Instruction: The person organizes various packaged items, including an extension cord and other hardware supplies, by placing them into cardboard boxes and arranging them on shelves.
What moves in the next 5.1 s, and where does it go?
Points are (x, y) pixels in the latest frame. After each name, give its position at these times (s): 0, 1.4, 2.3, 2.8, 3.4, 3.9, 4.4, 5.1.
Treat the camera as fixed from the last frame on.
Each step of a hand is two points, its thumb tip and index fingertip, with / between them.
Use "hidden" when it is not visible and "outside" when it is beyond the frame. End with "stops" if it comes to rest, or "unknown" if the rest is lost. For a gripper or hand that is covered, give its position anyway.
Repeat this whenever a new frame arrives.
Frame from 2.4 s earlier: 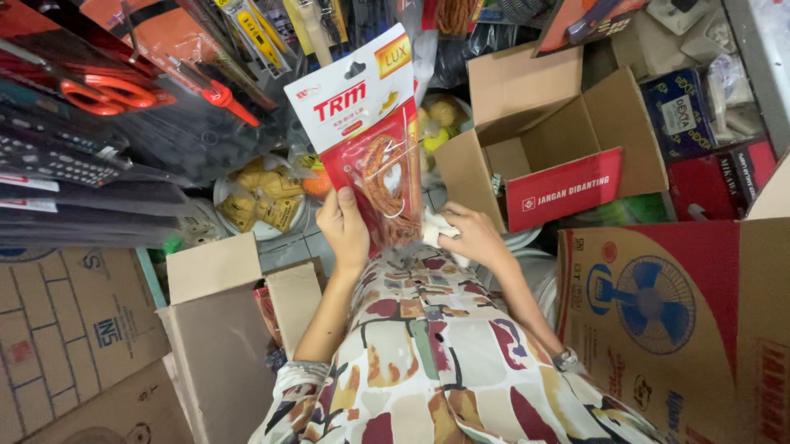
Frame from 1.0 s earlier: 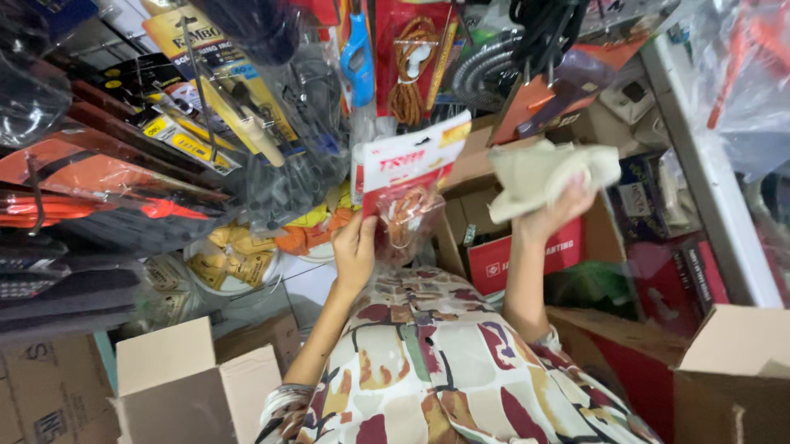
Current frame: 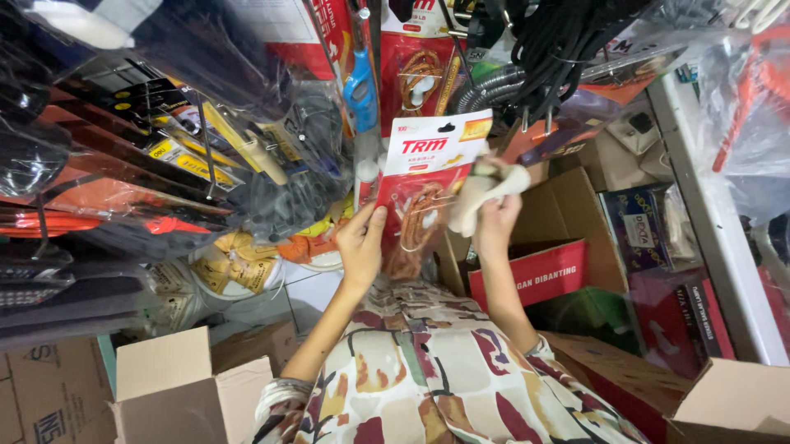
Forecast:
red and white TRM cord package: (423, 191) (415, 198) (428, 153) (420, 116) (513, 111) stops
cream wiping cloth: (484, 194) (469, 180) (484, 125) (474, 91) (493, 149) (477, 208) (286, 288) (208, 345)
left hand: (382, 210)/(384, 202) (389, 208)/(394, 200) (404, 142)/(410, 138) (392, 100)/(399, 99) (409, 128)/(403, 106) (376, 225)/(384, 214) (250, 296)/(255, 283) (226, 334)/(214, 323)
right hand: (491, 193)/(501, 169) (459, 174)/(458, 170) (475, 123)/(469, 116) (465, 90)/(460, 84) (502, 149)/(508, 130) (492, 205)/(498, 192) (277, 283)/(274, 273) (204, 344)/(200, 327)

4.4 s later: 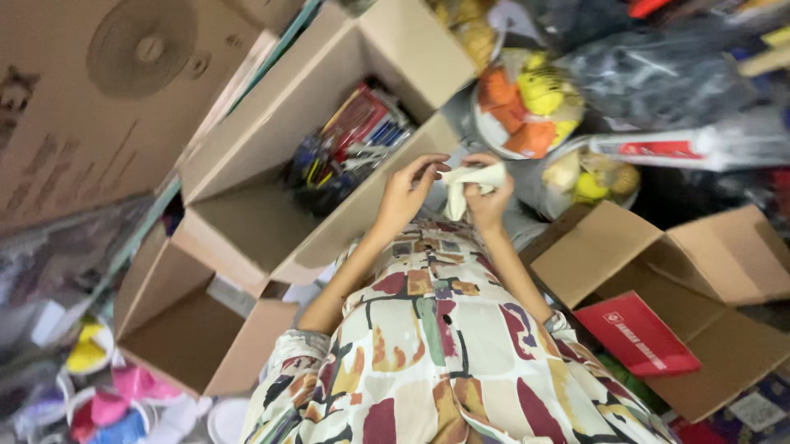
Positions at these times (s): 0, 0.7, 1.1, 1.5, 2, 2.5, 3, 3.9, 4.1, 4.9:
red and white TRM cord package: (354, 121) (354, 121) (354, 121) (357, 114) (351, 82) (329, 98) (347, 117) (422, 277) (444, 290) (681, 302)
cream wiping cloth: (469, 185) (351, 169) (359, 171) (361, 165) (369, 141) (401, 157) (443, 173) (481, 294) (500, 301) (775, 359)
left hand: (435, 167)/(445, 157) (342, 157)/(337, 139) (349, 132)/(347, 101) (349, 123)/(341, 88) (353, 97)/(332, 56) (347, 132)/(306, 83) (325, 116)/(313, 84) (447, 296)/(460, 272) (481, 290)/(496, 279) (670, 308)/(678, 299)
right hand: (467, 175)/(468, 162) (348, 164)/(351, 147) (358, 168)/(361, 156) (361, 161)/(362, 151) (363, 129)/(364, 128) (408, 131)/(410, 101) (444, 172)/(452, 159) (473, 287)/(499, 291) (495, 295)/(514, 296) (740, 344)/outside

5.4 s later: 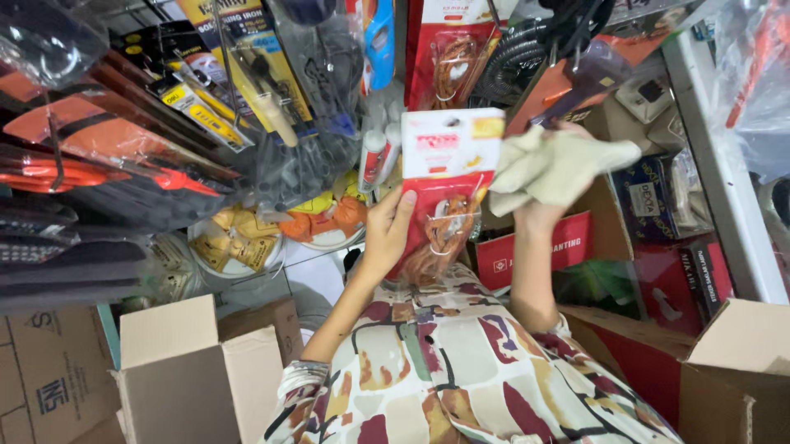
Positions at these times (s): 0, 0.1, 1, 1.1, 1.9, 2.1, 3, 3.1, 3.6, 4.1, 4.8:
red and white TRM cord package: (444, 191) (440, 183) (340, 201) (323, 202) (363, 198) (341, 190) (386, 209) (385, 197) (407, 177) (429, 153) (444, 114)
cream wiping cloth: (553, 169) (547, 196) (417, 247) (418, 247) (435, 240) (419, 228) (475, 166) (469, 161) (481, 148) (478, 127) (479, 111)
left hand: (412, 194)/(421, 182) (411, 189)/(418, 176) (362, 215)/(365, 200) (345, 214)/(354, 211) (376, 204)/(381, 191) (352, 201)/(357, 183) (381, 167)/(387, 153) (379, 165)/(385, 153) (398, 154)/(401, 141) (401, 129)/(408, 119) (401, 94)/(401, 81)
right hand: (559, 149)/(572, 129) (531, 179)/(539, 153) (393, 227)/(433, 224) (392, 229)/(431, 225) (437, 221)/(452, 216) (414, 218)/(428, 209) (457, 148)/(456, 147) (451, 146)/(449, 144) (468, 128)/(465, 122) (468, 112)/(468, 110) (477, 104)/(479, 83)

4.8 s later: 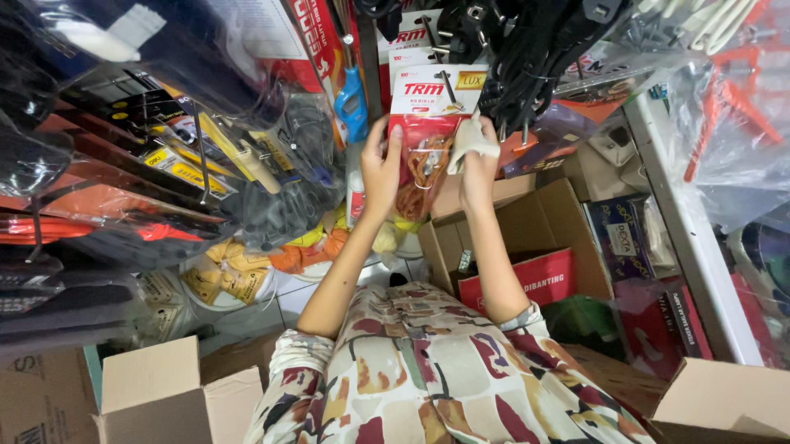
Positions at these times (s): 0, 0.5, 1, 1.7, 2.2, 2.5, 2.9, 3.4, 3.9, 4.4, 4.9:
red and white TRM cord package: (428, 138) (428, 177) stops
cream wiping cloth: (470, 144) (452, 193) (434, 242) (277, 353) (170, 443) (175, 422) (170, 416) (165, 418) (152, 417) (182, 350) (225, 338)
bundled white power cord: hidden hidden hidden (255, 346) (255, 346) (255, 346) (255, 346) (255, 346) (227, 351) (142, 350) (218, 368)
left hand: (398, 130)/(399, 119) (373, 166)/(365, 151) (342, 241)/(343, 229) (162, 408)/(161, 393) outside/(159, 443) (193, 413)/(192, 409) (207, 407)/(200, 378) (209, 360)/(210, 357) (192, 373)/(193, 373) (70, 423)/(88, 416) outside/(124, 435)
right hand: (468, 138)/(469, 120) (468, 189)/(470, 176) (440, 228)/(438, 224) (264, 348)/(257, 339) outside/(138, 427) (170, 421)/(150, 408) (166, 412)/(158, 403) (162, 416)/(155, 405) (148, 419)/(139, 406) (161, 368)/(158, 356) (201, 338)/(197, 332)

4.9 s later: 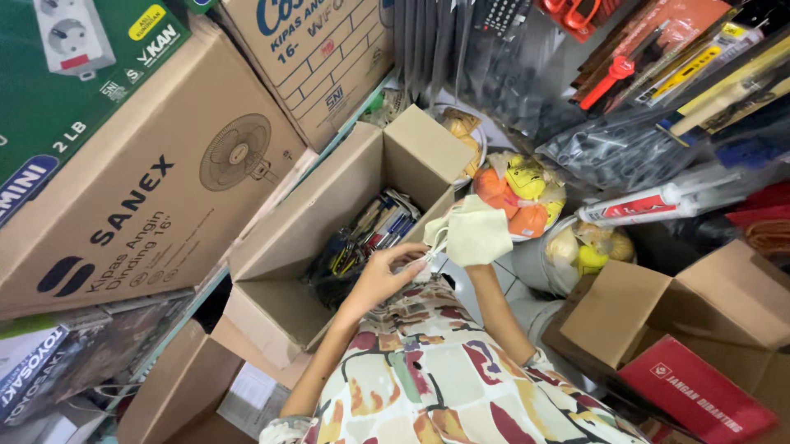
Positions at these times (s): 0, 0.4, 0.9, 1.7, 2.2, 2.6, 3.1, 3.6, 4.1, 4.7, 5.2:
cream wiping cloth: (473, 234) (459, 239) (523, 294) (633, 345) (768, 379) (777, 404) (777, 413) (779, 435) outside (720, 388) outside
bundled white power cord: (432, 250) (421, 233) (478, 277) (542, 331) (661, 365) (715, 421) (733, 346) outside (772, 342) (757, 347) (743, 335)
left hand: (422, 264)/(425, 249) (418, 253)/(418, 254) (474, 288)/(466, 291) (598, 350)/(588, 344) (740, 397)/(730, 403) outside/(754, 443) outside outside outside outside (770, 342)/(772, 337)
right hand: (458, 220)/(455, 214) (448, 235)/(445, 224) (489, 282)/(502, 272) (616, 329)/(631, 314) (714, 388)/(729, 368) outside outside/(787, 377) (781, 399)/(768, 370) outside (737, 382)/(744, 363) outside

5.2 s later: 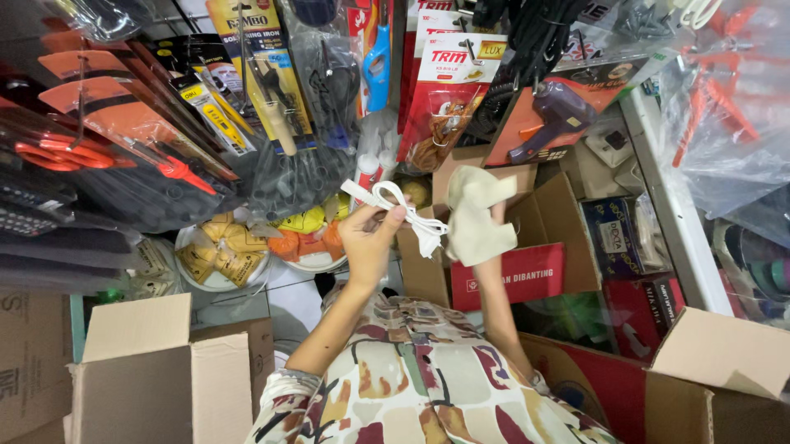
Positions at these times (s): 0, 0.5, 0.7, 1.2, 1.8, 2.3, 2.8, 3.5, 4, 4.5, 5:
cream wiping cloth: (478, 216) (421, 278) (446, 225) (540, 94) (542, 80) (525, 104) (420, 224) (137, 385) (107, 391) (107, 379) (118, 370)
bundled white power cord: (401, 211) (418, 213) (483, 152) outside outside outside hidden hidden hidden hidden hidden
left hand: (398, 210)/(402, 203) (418, 215)/(419, 204) (397, 203)/(405, 193) (434, 205)/(445, 201) (446, 204)/(457, 203) (442, 198)/(452, 196) (363, 229)/(378, 222) (73, 434)/(95, 410) (83, 403)/(89, 394) (168, 334)/(159, 324) (199, 331)/(184, 322)
right hand: (457, 205)/(470, 192) (443, 226)/(434, 226) (504, 177)/(485, 181) (668, 46)/(622, 55) (660, 9)/(612, 13) (614, 38)/(567, 58) (466, 174)/(446, 189) (104, 338)/(134, 343) (92, 353)/(102, 364) (102, 354)/(114, 362) (115, 348)/(132, 360)

